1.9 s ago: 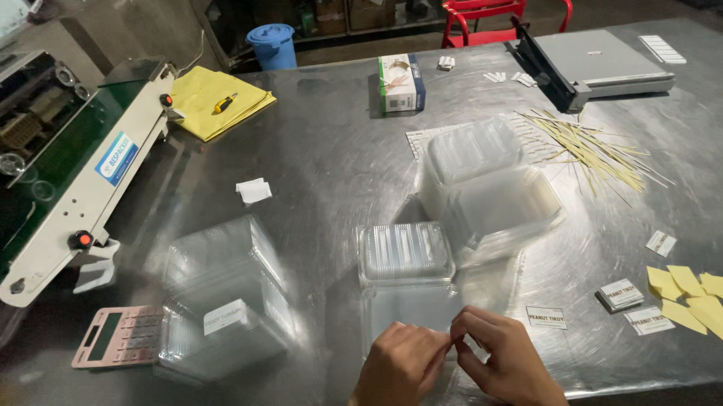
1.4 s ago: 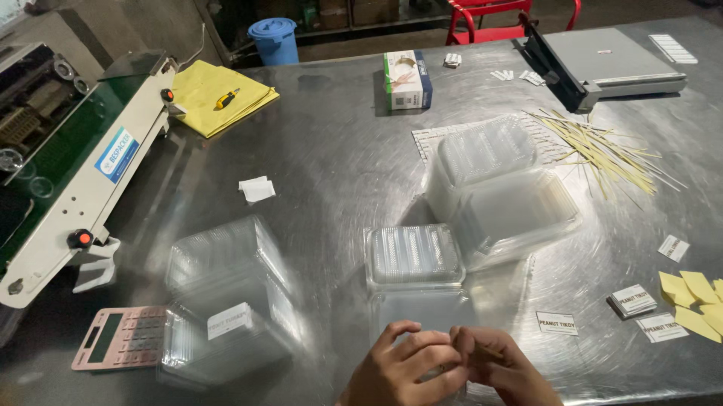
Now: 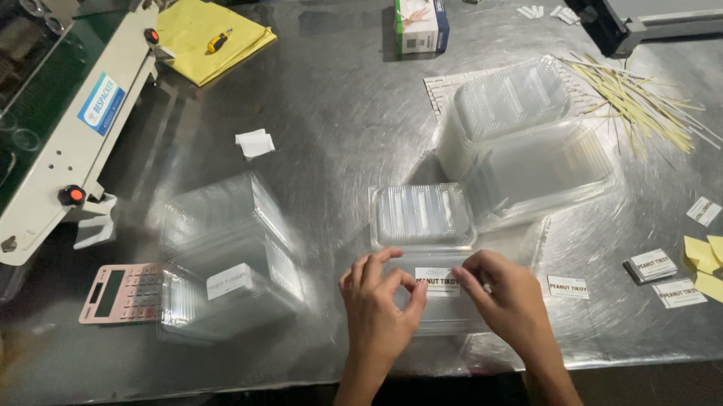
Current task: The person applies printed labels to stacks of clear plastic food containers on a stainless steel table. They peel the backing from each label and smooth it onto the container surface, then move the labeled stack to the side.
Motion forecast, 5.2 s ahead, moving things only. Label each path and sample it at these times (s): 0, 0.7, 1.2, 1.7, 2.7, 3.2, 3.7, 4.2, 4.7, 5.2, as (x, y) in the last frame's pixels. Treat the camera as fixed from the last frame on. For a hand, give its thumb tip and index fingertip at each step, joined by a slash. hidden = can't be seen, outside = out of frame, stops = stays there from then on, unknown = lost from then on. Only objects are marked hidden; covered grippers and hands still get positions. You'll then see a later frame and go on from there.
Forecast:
clear plastic clamshell container: (426, 253) (426, 253) (426, 253) (432, 252) (274, 210) (225, 281) stops
white Peanut Tikoy label: (437, 282) (436, 287) (433, 280) (429, 273) (275, 145) (230, 294) stops
white Peanut Tikoy label: (567, 288) (567, 288) (567, 288) (567, 288) (567, 288) (567, 288) (567, 288) (567, 299) (543, 331) (501, 386)
yellow label backing papers: hidden hidden hidden hidden hidden (522, 352) (565, 334) (606, 317) (525, 362) (534, 382)
left hand: (427, 286)/(412, 291) (422, 286)/(415, 268) (503, 331)/(491, 264) (518, 318)/(503, 273) (127, 224)/(121, 226) (147, 351)/(150, 347) (139, 334)/(125, 350) (390, 322)/(377, 303) (488, 360)/(487, 341) (491, 367)/(485, 358)
right hand: (458, 271)/(465, 273) (457, 274)/(475, 275) (512, 304)/(502, 306) (516, 312)/(499, 305) (534, 309)/(532, 315) (508, 320)/(506, 326) (590, 292)/(606, 273) (578, 315)/(579, 306) (490, 356)/(490, 352) (494, 362)/(506, 359)

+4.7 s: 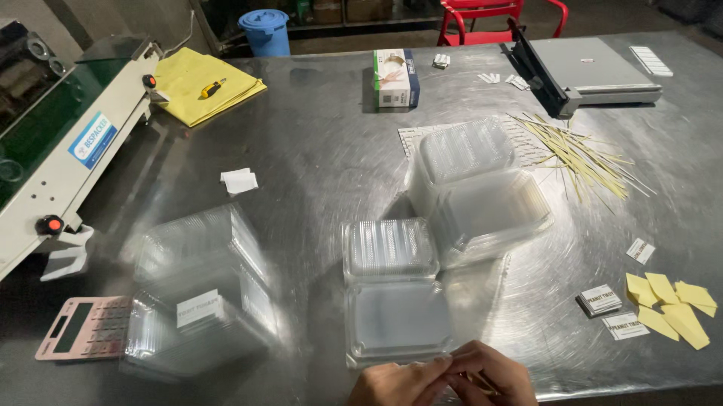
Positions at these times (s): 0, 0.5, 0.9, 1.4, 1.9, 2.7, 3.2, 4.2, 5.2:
clear plastic clamshell container: (394, 285) (394, 285) (394, 285) (394, 285) (394, 285) (394, 285) (394, 285) (394, 285) (191, 280)
white Peanut Tikoy label: (498, 353) (453, 399) hidden hidden hidden (414, 306) (402, 313) hidden (184, 296)
yellow label backing papers: (483, 383) (489, 400) (478, 378) (481, 379) (469, 383) (473, 308) (471, 310) (467, 314) (624, 366)
left hand: (444, 378)/(442, 358) (449, 387)/(444, 377) (448, 377)/(444, 367) (444, 372)/(441, 362) outside/(453, 398) (405, 316)/(397, 296) (387, 316)/(379, 323) (444, 348)/(440, 286) (80, 336)/(81, 341)
right hand: (452, 379)/(451, 374) (453, 382)/(463, 378) (458, 371)/(459, 361) (461, 377)/(458, 371) (467, 389)/(457, 382) (434, 310)/(437, 307) (417, 302)/(430, 302) (446, 303)/(448, 301) (594, 347)/(587, 347)

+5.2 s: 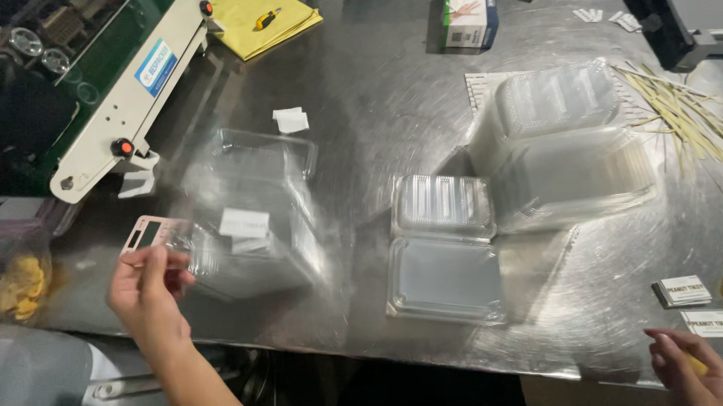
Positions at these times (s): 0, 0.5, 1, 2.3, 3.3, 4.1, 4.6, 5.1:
white Peanut Tikoy label: (244, 223) (261, 236) stops
white Peanut Tikoy label: (685, 290) (685, 290) (715, 285) (598, 340) (544, 314) (501, 286) (470, 267) (459, 275)
yellow label backing papers: (696, 363) outside hidden (585, 343) (536, 318) (518, 289) (525, 290) (532, 291)
left hand: (157, 246)/(158, 250) (168, 287)/(170, 290) (422, 309)/(412, 314) (529, 328)/(530, 317) (501, 311)/(508, 300) (469, 285)/(474, 275) (452, 271)/(441, 276) (443, 277)/(431, 281)
right hand: (662, 338)/(652, 336) (719, 333)/(711, 334) (695, 282)/outside (545, 340)/(540, 337) (518, 321)/(516, 314) (490, 296)/(500, 277) (484, 261)/(490, 266) (471, 267)/(485, 269)

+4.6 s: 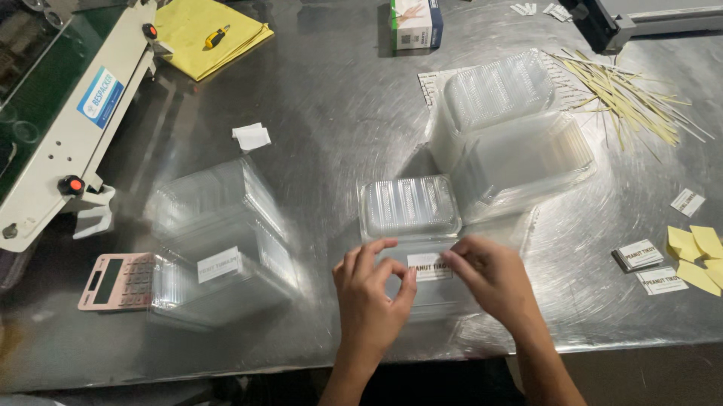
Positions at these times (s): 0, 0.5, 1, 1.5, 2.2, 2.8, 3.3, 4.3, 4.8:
clear plastic clamshell container: (413, 241) (413, 241) (413, 241) (421, 241) (420, 237) (429, 242) (421, 229) (190, 241) (239, 229)
white Peanut Tikoy label: (428, 267) (419, 277) (413, 269) (408, 263) (421, 252) (409, 228) (393, 196) (193, 263) (245, 260)
yellow label backing papers: (485, 281) (492, 280) (499, 279) (513, 310) hidden hidden hidden hidden hidden
left hand: (413, 273)/(404, 280) (408, 280)/(397, 286) (482, 314)/(465, 252) (498, 315)/(481, 257) (506, 277)/(488, 264) (460, 258)/(436, 244) (361, 164)/(368, 146) (132, 303)/(128, 329) (214, 282)/(173, 264)
right hand: (444, 259)/(450, 262) (433, 266)/(445, 267) (475, 269)/(477, 266) (502, 297)/(486, 293) (495, 293)/(488, 299) (485, 305)/(486, 314) (485, 303)/(487, 312) (598, 300)/(595, 302) (677, 245)/(680, 244)

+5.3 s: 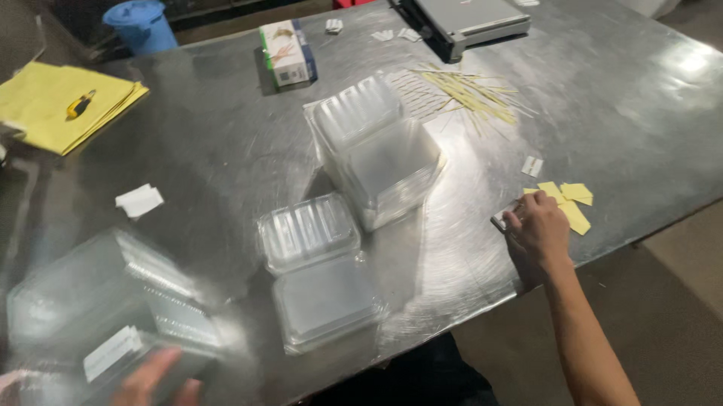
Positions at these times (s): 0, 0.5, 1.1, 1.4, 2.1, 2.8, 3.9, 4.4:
white Peanut Tikoy label: (505, 217) (508, 209) (434, 324) (425, 330) (389, 349) hidden (326, 288) (326, 297)
yellow label backing papers: hidden hidden (440, 327) (429, 332) (411, 333) (408, 325) (376, 267) (359, 282)
left hand: (198, 372)/(175, 354) (297, 356)/(287, 334) (406, 330)/(403, 321) (393, 342)/(387, 337) (386, 340)/(382, 332) (389, 360)/(390, 345) (316, 301)/(310, 309) (317, 310)/(310, 323)
right hand: (506, 215)/(523, 204) (514, 207)/(526, 205) (414, 338)/(418, 333) (403, 346)/(405, 345) (399, 339)/(401, 330) (397, 344)/(395, 339) (352, 274)/(358, 278) (344, 288)/(352, 280)

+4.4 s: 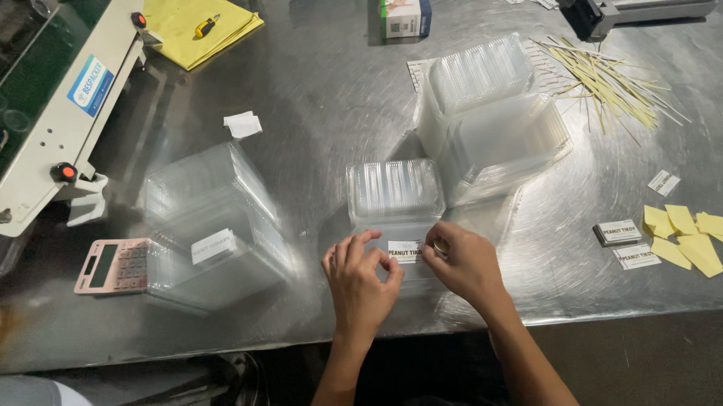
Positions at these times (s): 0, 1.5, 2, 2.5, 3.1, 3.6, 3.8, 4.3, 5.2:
clear plastic clamshell container: (396, 226) (291, 118) (179, 217) stops
white Peanut Tikoy label: (407, 251) (286, 115) (187, 241) stops
white Peanut Tikoy label: (619, 231) (619, 231) (588, 236) (550, 243) (421, 307) (429, 298) (428, 299) (455, 308) (409, 243)
yellow label backing papers: (439, 247) (652, 225) hidden hidden (478, 306) (452, 308) (453, 306) (481, 293) (451, 234)
left hand: (393, 261)/(385, 271) (210, 115)/(211, 111) (119, 298)/(113, 295) (221, 261)/(211, 249) (435, 310)/(432, 299) (430, 305)/(431, 297) (430, 303)/(429, 294) (438, 318)/(435, 314) (395, 243)/(386, 248)
right hand: (422, 249)/(432, 244) (631, 221)/(646, 219) unknown

